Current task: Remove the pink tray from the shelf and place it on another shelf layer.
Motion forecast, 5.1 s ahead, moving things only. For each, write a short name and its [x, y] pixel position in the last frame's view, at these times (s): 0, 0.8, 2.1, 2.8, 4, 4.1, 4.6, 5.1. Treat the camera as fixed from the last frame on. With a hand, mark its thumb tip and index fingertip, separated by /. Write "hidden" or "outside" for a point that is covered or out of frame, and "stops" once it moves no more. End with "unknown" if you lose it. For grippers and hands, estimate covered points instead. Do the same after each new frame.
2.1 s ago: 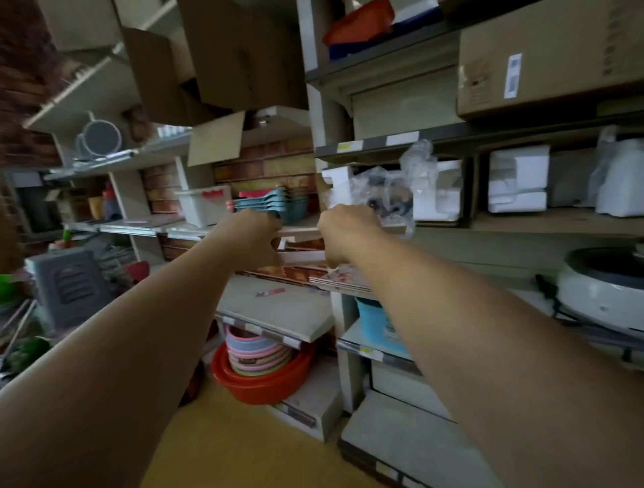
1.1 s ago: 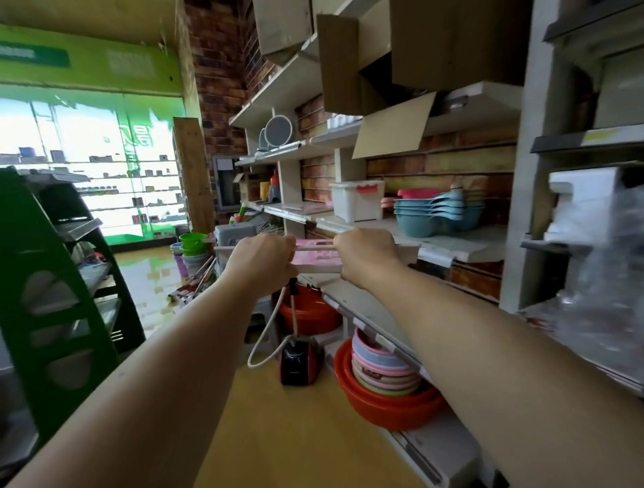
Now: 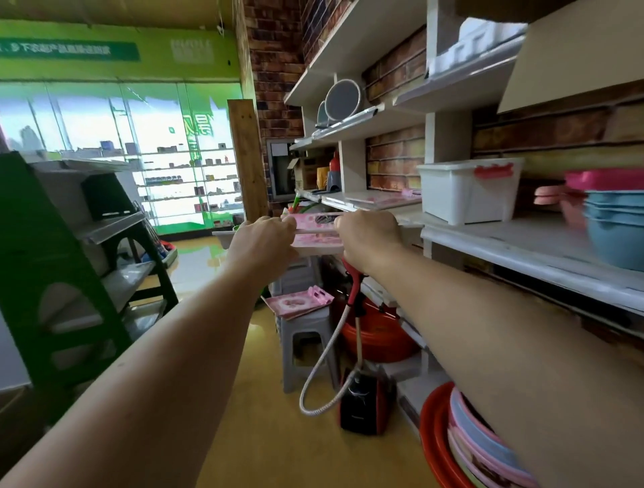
pink tray with flower bouquet print: [316, 231] [293, 187] [334, 184] [340, 182] [347, 185] stops
left hand: [298, 242]/[291, 225] [282, 195]/[281, 188] [343, 192]/[344, 189] [352, 191]/[353, 192] [360, 190]/[363, 194] [360, 187]/[364, 189] [358, 187]/[362, 189] [356, 185]/[360, 185]
right hand: [355, 229]/[343, 230] [308, 189]/[304, 189] [353, 190]/[355, 189] [349, 193]/[359, 194] [361, 197]/[368, 195] [360, 193]/[369, 191] [357, 191]/[366, 189] [354, 187]/[363, 186]

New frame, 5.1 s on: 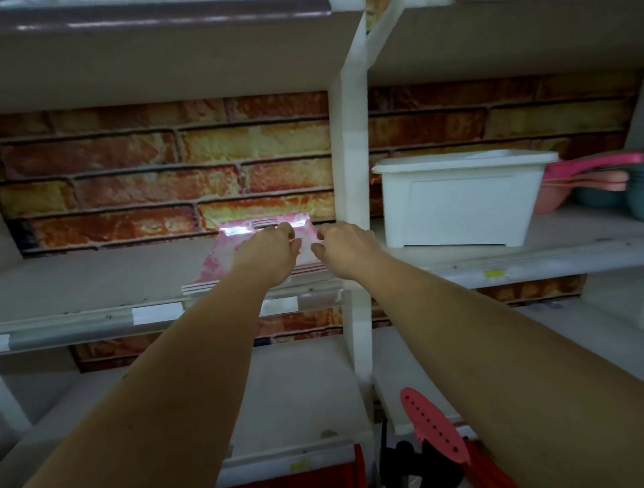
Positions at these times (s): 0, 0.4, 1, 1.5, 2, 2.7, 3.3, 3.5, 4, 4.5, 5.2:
left hand: [298, 235]/[288, 233] [399, 226]/[389, 224] [589, 246]/[570, 241] outside outside outside outside outside outside outside outside
right hand: [311, 239]/[319, 232] [420, 232]/[425, 230] [636, 251]/[638, 248] outside outside outside outside outside outside outside outside

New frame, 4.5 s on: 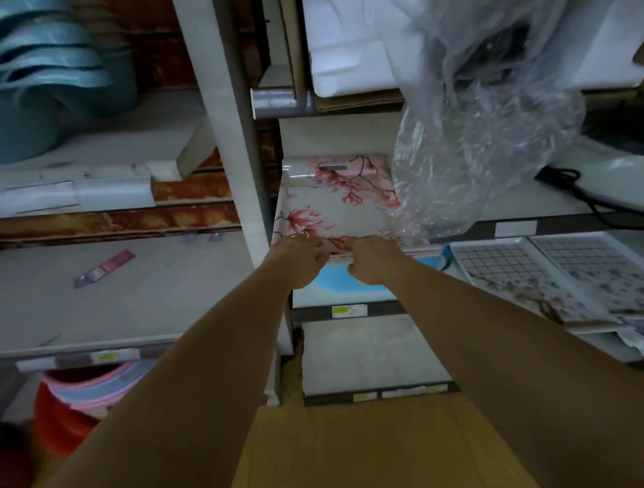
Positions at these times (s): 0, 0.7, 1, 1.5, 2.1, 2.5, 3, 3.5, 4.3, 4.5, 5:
pale pink tray with cherry blossom print: [342, 208] [343, 207] [338, 202] [336, 188] [307, 165] [241, 159] [140, 175] hidden hidden hidden hidden
left hand: [324, 249]/[317, 243] [313, 246]/[313, 232] [318, 239]/[316, 217] [295, 211]/[300, 190] [239, 203]/[239, 155] [86, 214]/[80, 123] unknown
right hand: [353, 259]/[346, 244] [356, 242]/[355, 237] [354, 234]/[353, 214] [379, 209]/[368, 194] [368, 182]/[346, 156] [293, 186]/[256, 143] unknown

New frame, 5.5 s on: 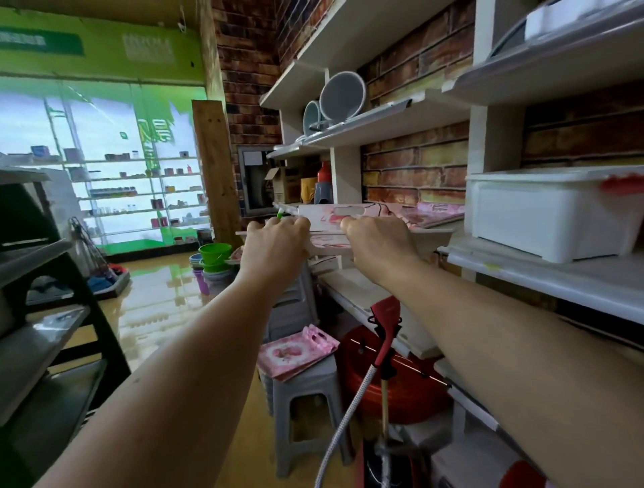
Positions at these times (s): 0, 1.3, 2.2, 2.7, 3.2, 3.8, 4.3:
pale pink tray with cherry blossom print: [332, 227] [368, 196] [389, 210] [401, 213] [411, 216] [413, 217] [418, 220]
left hand: [304, 244]/[301, 223] [328, 198]/[332, 189] [349, 207]/[352, 201] [360, 209]/[363, 203] [374, 211]/[375, 212] [379, 210]/[381, 214] [374, 191]/[377, 191]
right hand: [362, 230]/[344, 222] [341, 193]/[342, 188] [362, 204]/[361, 198] [368, 209]/[373, 207] [373, 217]/[388, 210] [376, 226]/[390, 218] [374, 194]/[384, 194]

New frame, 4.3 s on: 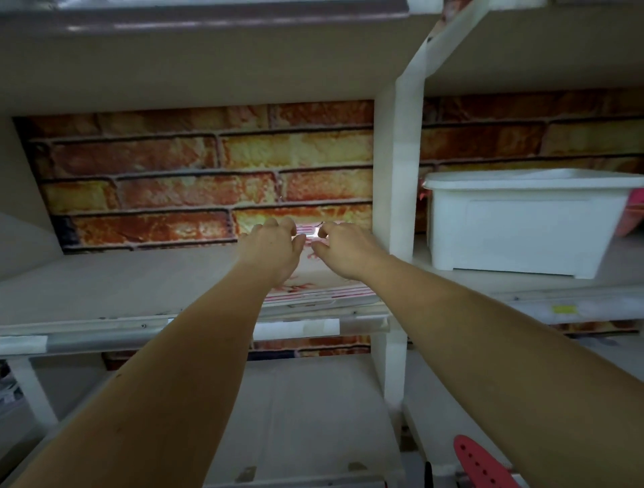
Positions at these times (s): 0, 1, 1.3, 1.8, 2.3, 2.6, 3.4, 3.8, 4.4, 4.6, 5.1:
left hand: [302, 231]/[289, 228] [587, 255]/[579, 255] outside unknown
right hand: [313, 238]/[318, 232] [636, 277]/[629, 268] outside unknown

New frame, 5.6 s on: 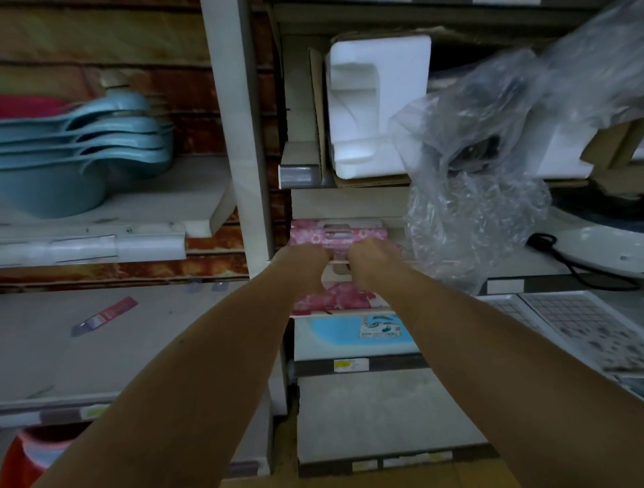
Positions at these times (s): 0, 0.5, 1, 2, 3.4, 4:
pink tray with flower bouquet print: [337, 254] [329, 244] [319, 238] [219, 300] hidden hidden
left hand: [327, 284]/[328, 258] [310, 261]/[310, 240] [307, 280]/[306, 235] outside unknown
right hand: [353, 265]/[354, 260] [364, 252]/[354, 240] [348, 262]/[338, 239] outside/[228, 451] unknown

